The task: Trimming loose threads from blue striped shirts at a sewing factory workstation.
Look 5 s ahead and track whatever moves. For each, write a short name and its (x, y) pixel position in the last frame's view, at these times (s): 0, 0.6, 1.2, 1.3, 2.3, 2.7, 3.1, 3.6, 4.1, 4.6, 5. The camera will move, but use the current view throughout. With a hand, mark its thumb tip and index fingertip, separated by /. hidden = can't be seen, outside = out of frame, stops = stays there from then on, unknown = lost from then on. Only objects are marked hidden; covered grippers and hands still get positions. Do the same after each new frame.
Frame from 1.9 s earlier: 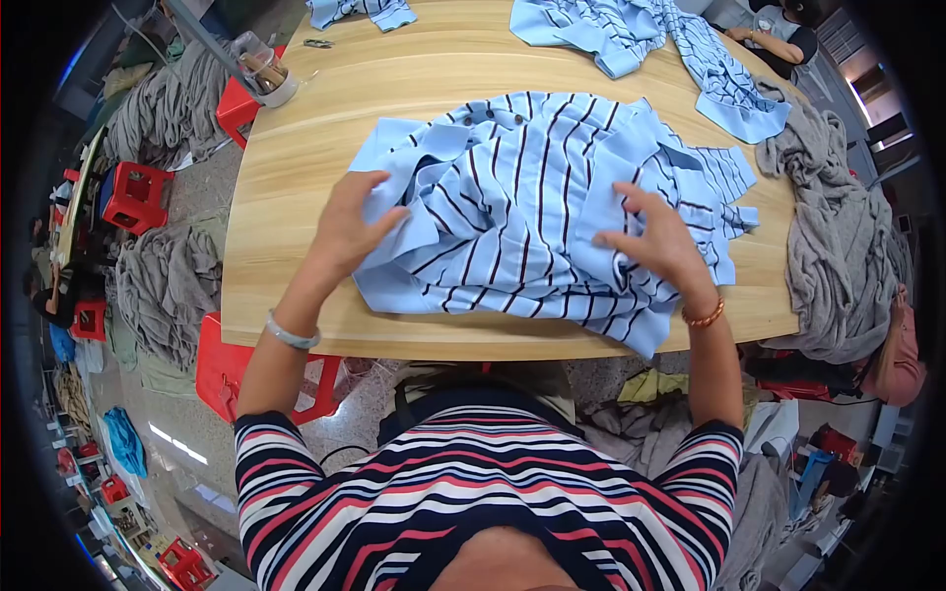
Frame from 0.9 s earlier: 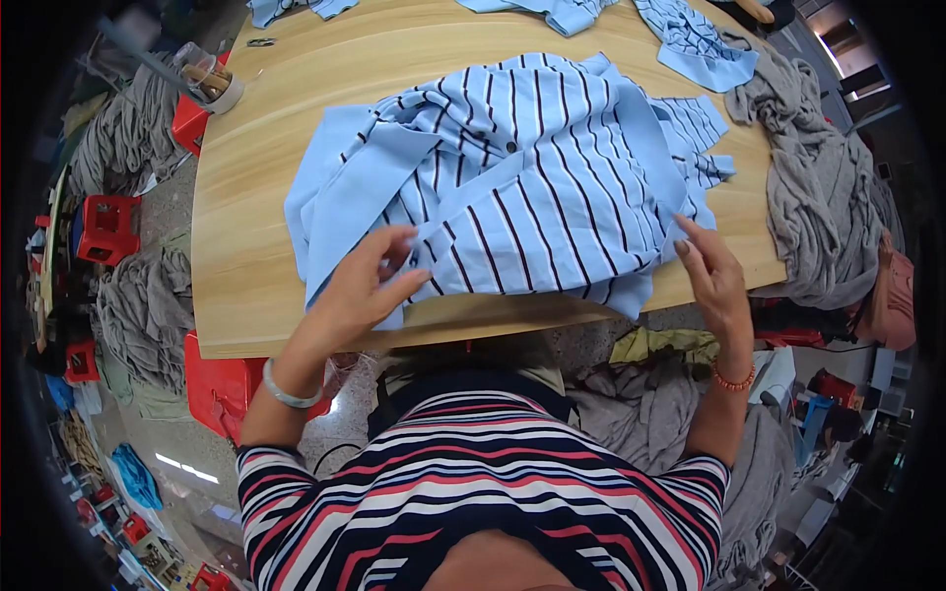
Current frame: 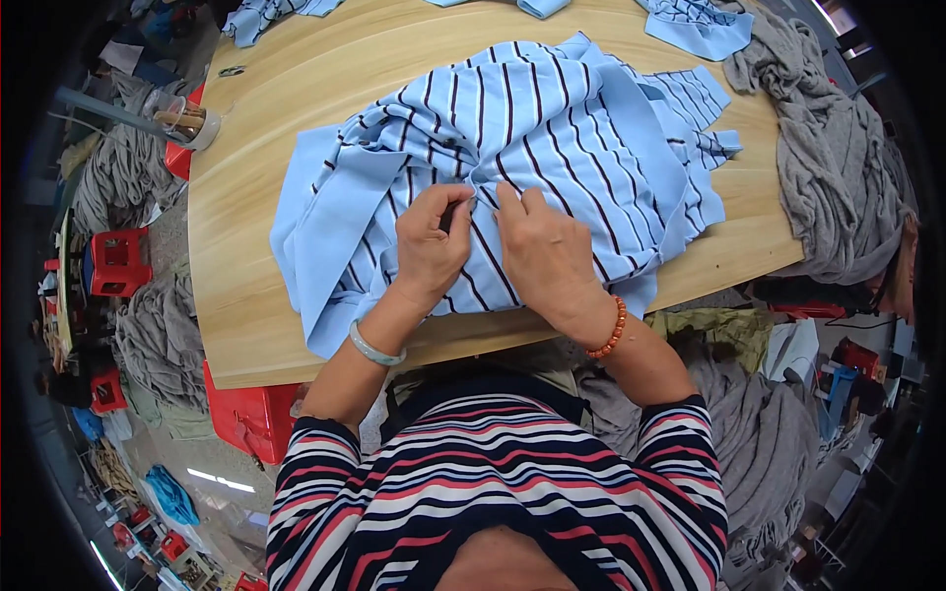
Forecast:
light blue striped polo shirt: (510, 170) (491, 183) (488, 176) (488, 176) (470, 195) (469, 189) (470, 187) (462, 198) (453, 201) stops
thin metal loop tool: (488, 202) (530, 225) (466, 225) (455, 228) (504, 282) (416, 263) (455, 278) (511, 301) (389, 302) (378, 292) (373, 293)
left hand: (466, 204)/(466, 194) (415, 188)/(411, 186) (424, 208)/(425, 206) (426, 210)/(429, 208) (391, 238)/(396, 238) (392, 249)/(394, 246) (399, 260)/(396, 254) (371, 279)/(380, 282) (368, 292)/(371, 286) (375, 302)/(367, 290) (376, 305)/(376, 297)
right hand: (504, 219)/(503, 193) (552, 239)/(550, 215) (480, 241)/(478, 217) (473, 243)/(471, 219) (536, 293)/(526, 269) (440, 278)/(434, 252) (418, 264)/(414, 245) (543, 311)/(533, 290) (416, 315)/(407, 291) (393, 299)/(386, 278) (391, 305)/(384, 282)

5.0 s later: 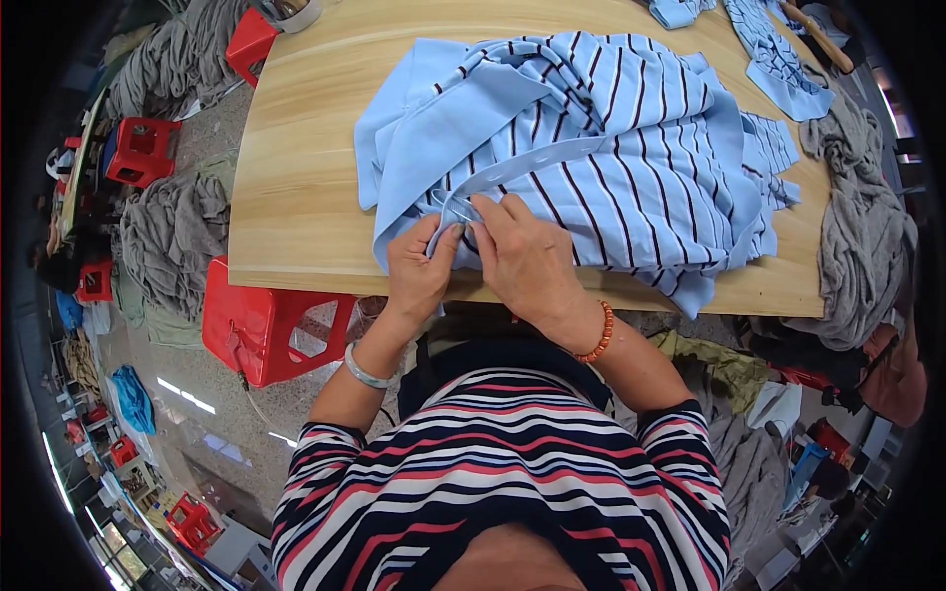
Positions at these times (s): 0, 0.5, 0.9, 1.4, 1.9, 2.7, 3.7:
light blue striped polo shirt: (562, 154) (552, 159) (546, 159) (545, 160) (544, 159) (578, 150) (550, 43)
thin metal loop tool: (464, 213) (512, 256) (448, 251) (436, 251) (437, 248) (652, 267) hidden
left hand: (456, 228)/(455, 221) (414, 224)/(415, 219) (416, 229)/(418, 226) (411, 239)/(410, 234) (413, 243)/(413, 238) (423, 203)/(392, 178) (439, 142)/(424, 103)
right hand: (480, 229)/(480, 205) (538, 273)/(533, 249) (475, 265)/(470, 240) (453, 271)/(453, 243) (456, 266)/(453, 240) (637, 275)/(663, 222) (672, 172)/(678, 132)

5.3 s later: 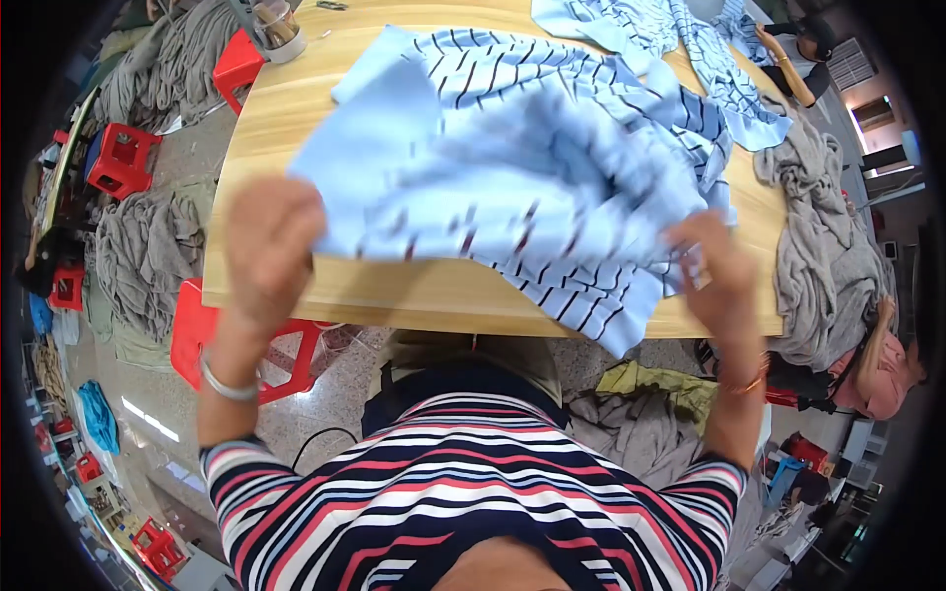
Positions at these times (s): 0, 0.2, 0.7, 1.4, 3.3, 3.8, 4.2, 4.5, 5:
light blue striped polo shirt: (510, 185) (508, 244) (523, 253) (550, 264) (528, 252) (534, 242) (534, 241) (525, 245) (521, 245)
thin metal loop tool: hidden hidden hidden (643, 336) (560, 257) (524, 244) (516, 249) (566, 283) (493, 264)
left hand: (307, 212)/(315, 206) (369, 324)/(373, 313) (479, 254)/(484, 235) (555, 230)/(542, 204) (502, 232)/(502, 224) (500, 238)/(502, 231) (478, 234)/(476, 229) (469, 231)/(470, 217) (452, 249)/(455, 247)
right hand: (716, 225)/(707, 208) (599, 316)/(592, 305) (607, 228)/(611, 206) (649, 346)/(651, 333) (581, 283)/(584, 255) (537, 260)/(538, 234) (536, 267)/(536, 245) (583, 308)/(585, 280) (516, 285)/(515, 260)

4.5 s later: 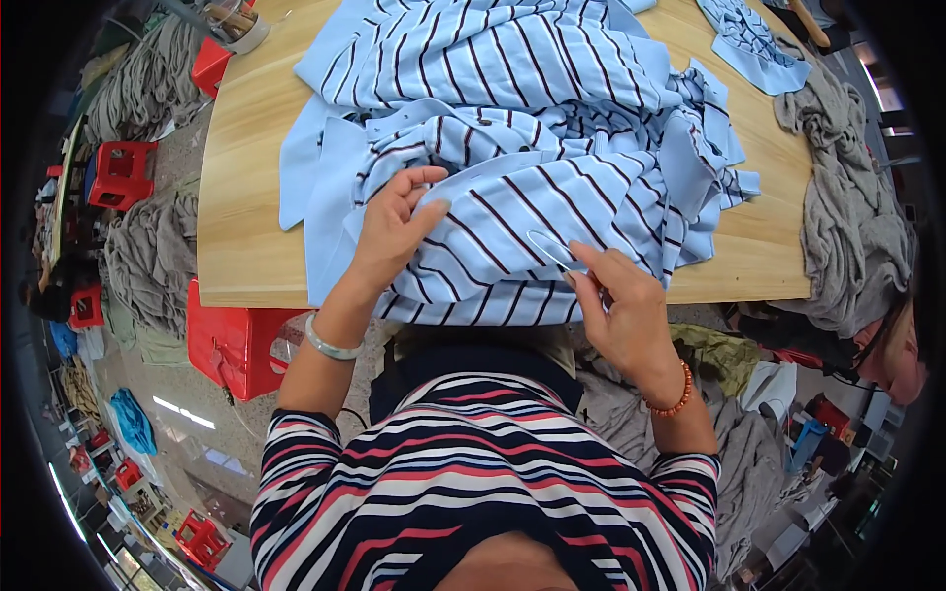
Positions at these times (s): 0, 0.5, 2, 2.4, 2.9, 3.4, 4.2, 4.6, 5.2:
thin metal loop tool: (554, 251) (468, 238) (445, 257) (421, 243) (425, 249) (417, 276) (443, 291) (458, 300) hidden
left hand: (442, 203)/(444, 186) (426, 225)/(430, 221) (378, 236)/(383, 227) (397, 245)/(398, 237) (374, 236)/(375, 231) (356, 262)/(359, 258) (362, 274)/(360, 266) (313, 253)/(313, 248) (313, 241)/(321, 222)
right hand: (576, 278)/(576, 246) (495, 258)/(492, 230) (478, 276)/(470, 249) (443, 261)/(441, 238) (453, 262)/(449, 241) (448, 294)/(441, 267) (389, 287)/(391, 270) (485, 323)/(482, 283) (641, 299)/(646, 286)

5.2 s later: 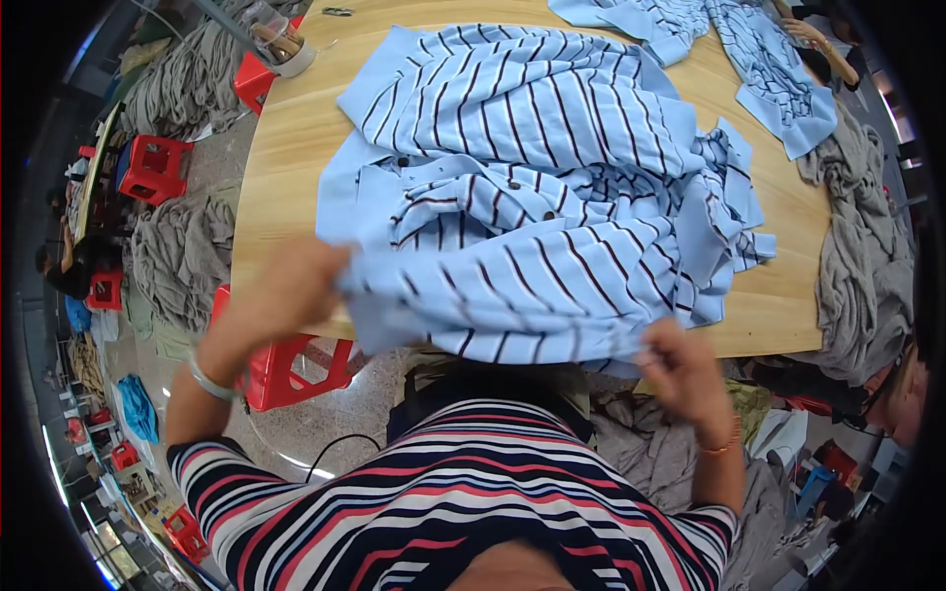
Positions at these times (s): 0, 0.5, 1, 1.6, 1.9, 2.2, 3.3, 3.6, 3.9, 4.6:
light blue striped polo shirt: (540, 259) (582, 108) (593, 135) stops
light blue striped polo shirt: hidden (523, 246) (526, 255) (551, 260) (548, 261) (544, 262) (548, 258) (539, 258) (535, 263) (567, 256)
thin metal loop tool: hidden hidden (574, 310) (579, 339) (551, 333) (548, 339) (535, 331) (596, 370) (517, 340) (483, 320)
left hand: (339, 280)/(348, 264) outside (466, 319)/(460, 298) (527, 301)/(527, 296) (524, 312)/(525, 302) (515, 308)/(514, 303) (488, 332)/(489, 320) (481, 290)/(482, 294) (478, 298)/(482, 302) (464, 299)/(465, 294)
right hand: (646, 353)/(651, 342) (707, 18)/(707, 3) (586, 325)/(589, 296) (591, 358)/(597, 336) (568, 354)/(573, 332) (563, 362)/(569, 340) (545, 352)/(550, 334) (606, 392)/(612, 370) (535, 362)/(541, 339) (497, 344)/(502, 335)

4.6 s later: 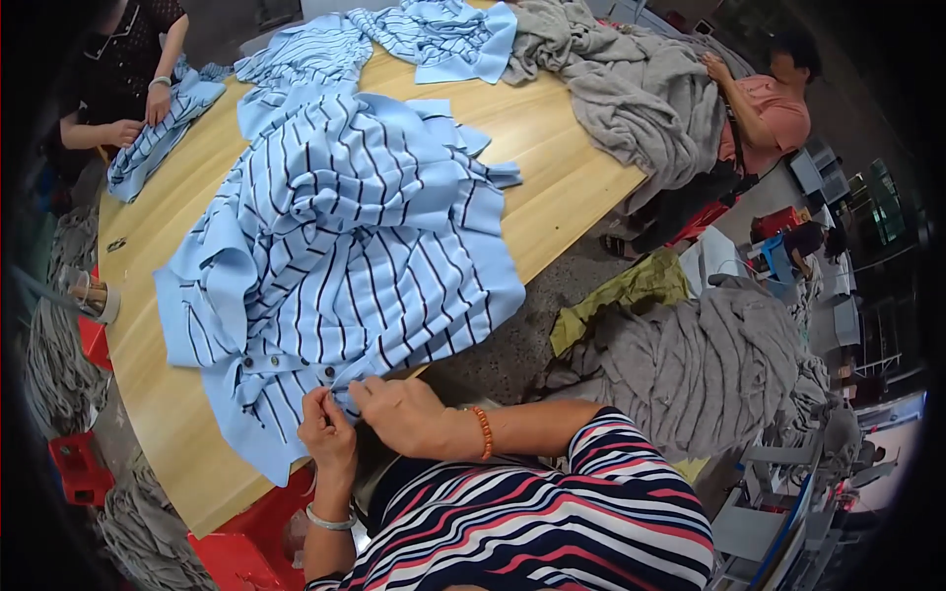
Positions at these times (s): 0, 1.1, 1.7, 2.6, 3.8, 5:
light blue striped polo shirt: (370, 303) (353, 329) stops
thin metal loop tool: (346, 396) (355, 392) (357, 394) (372, 387) (355, 399) (362, 383)
left hand: (327, 393)/(326, 389) (335, 392)/(336, 388) (331, 388)/(333, 385) (336, 420)/(329, 410) (333, 396)/(334, 393) (330, 424)/(332, 421)
right hand: (371, 406)/(370, 396) (380, 403)/(366, 383) (383, 400)/(370, 383) (386, 391)/(378, 374) (379, 408)/(368, 389) (373, 383)/(366, 369)

